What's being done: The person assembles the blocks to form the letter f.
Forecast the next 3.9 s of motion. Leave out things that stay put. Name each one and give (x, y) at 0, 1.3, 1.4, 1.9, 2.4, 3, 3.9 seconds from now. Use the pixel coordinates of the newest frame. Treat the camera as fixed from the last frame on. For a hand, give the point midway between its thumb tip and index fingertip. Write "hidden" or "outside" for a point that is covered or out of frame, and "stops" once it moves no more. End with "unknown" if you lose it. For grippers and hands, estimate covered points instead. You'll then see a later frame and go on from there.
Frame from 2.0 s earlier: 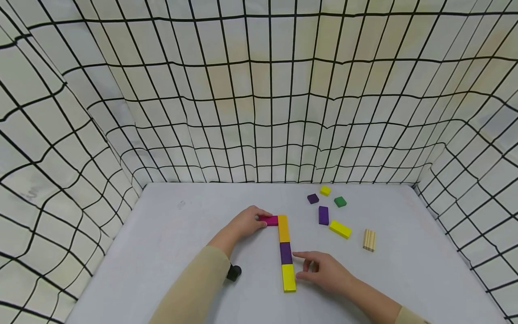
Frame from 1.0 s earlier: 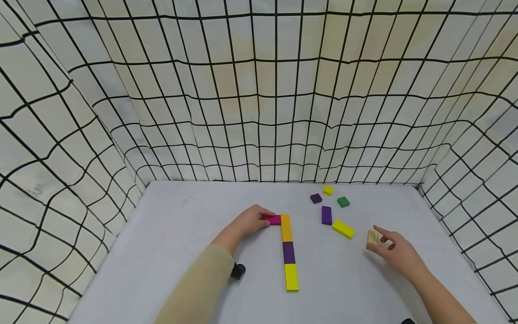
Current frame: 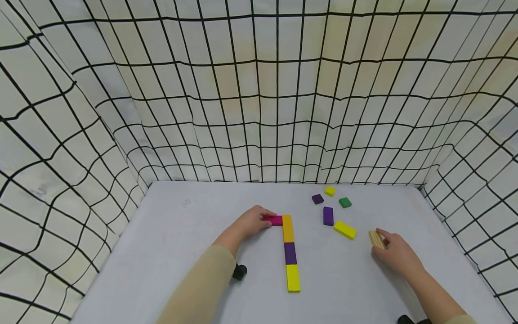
ridged natural wood block: (376, 239) (368, 229) (362, 227) (324, 219) (305, 220) (300, 220) (300, 220)
right hand: (364, 238) (356, 229) (351, 227) (314, 218) (295, 220) stops

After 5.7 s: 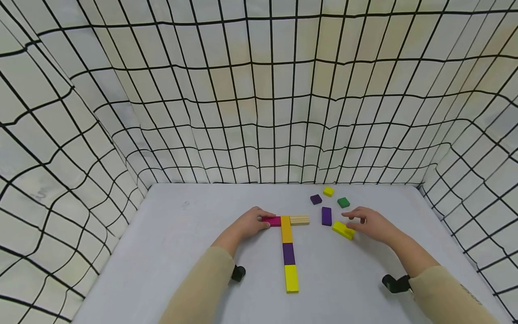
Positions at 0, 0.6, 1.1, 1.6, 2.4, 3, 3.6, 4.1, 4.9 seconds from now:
long yellow block: (343, 230) (341, 229) (344, 229) (348, 232) (340, 221) (303, 203) (288, 203) stops
right hand: (332, 220) (327, 227) (329, 230) (333, 227) (326, 212) (293, 196) (279, 196) (277, 198) (277, 204)

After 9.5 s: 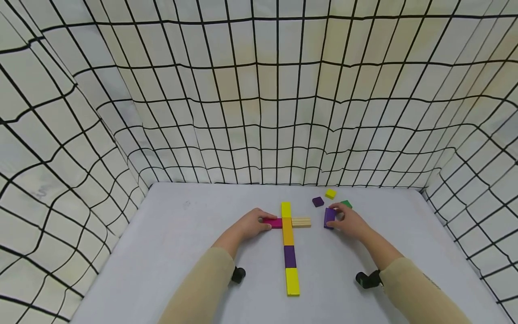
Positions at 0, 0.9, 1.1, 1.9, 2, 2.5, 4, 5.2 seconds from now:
long purple block: (329, 218) (316, 205) (309, 202) (299, 204) (299, 205) (299, 204) (296, 199) (290, 195)
right hand: (317, 215) (308, 199) (300, 196) (290, 198) (290, 199) (290, 201) (286, 199) (281, 195)

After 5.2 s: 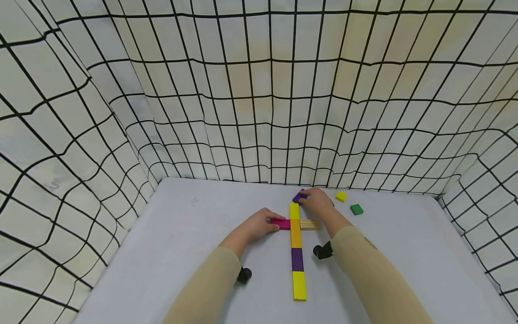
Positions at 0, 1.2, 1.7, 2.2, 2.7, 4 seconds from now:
right hand: (290, 196) (288, 195) (290, 194) (304, 192) (318, 194) (313, 200)

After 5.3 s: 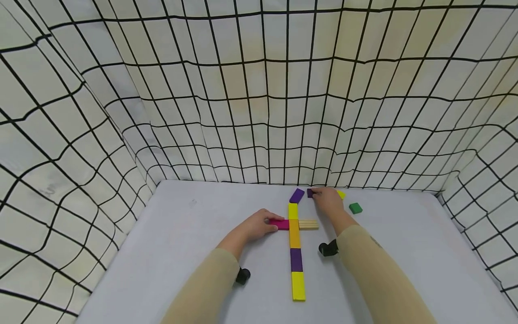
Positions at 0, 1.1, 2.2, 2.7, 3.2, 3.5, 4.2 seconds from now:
right hand: (303, 192) (302, 188) (300, 187) (301, 186) (308, 187) (318, 189) (333, 193)

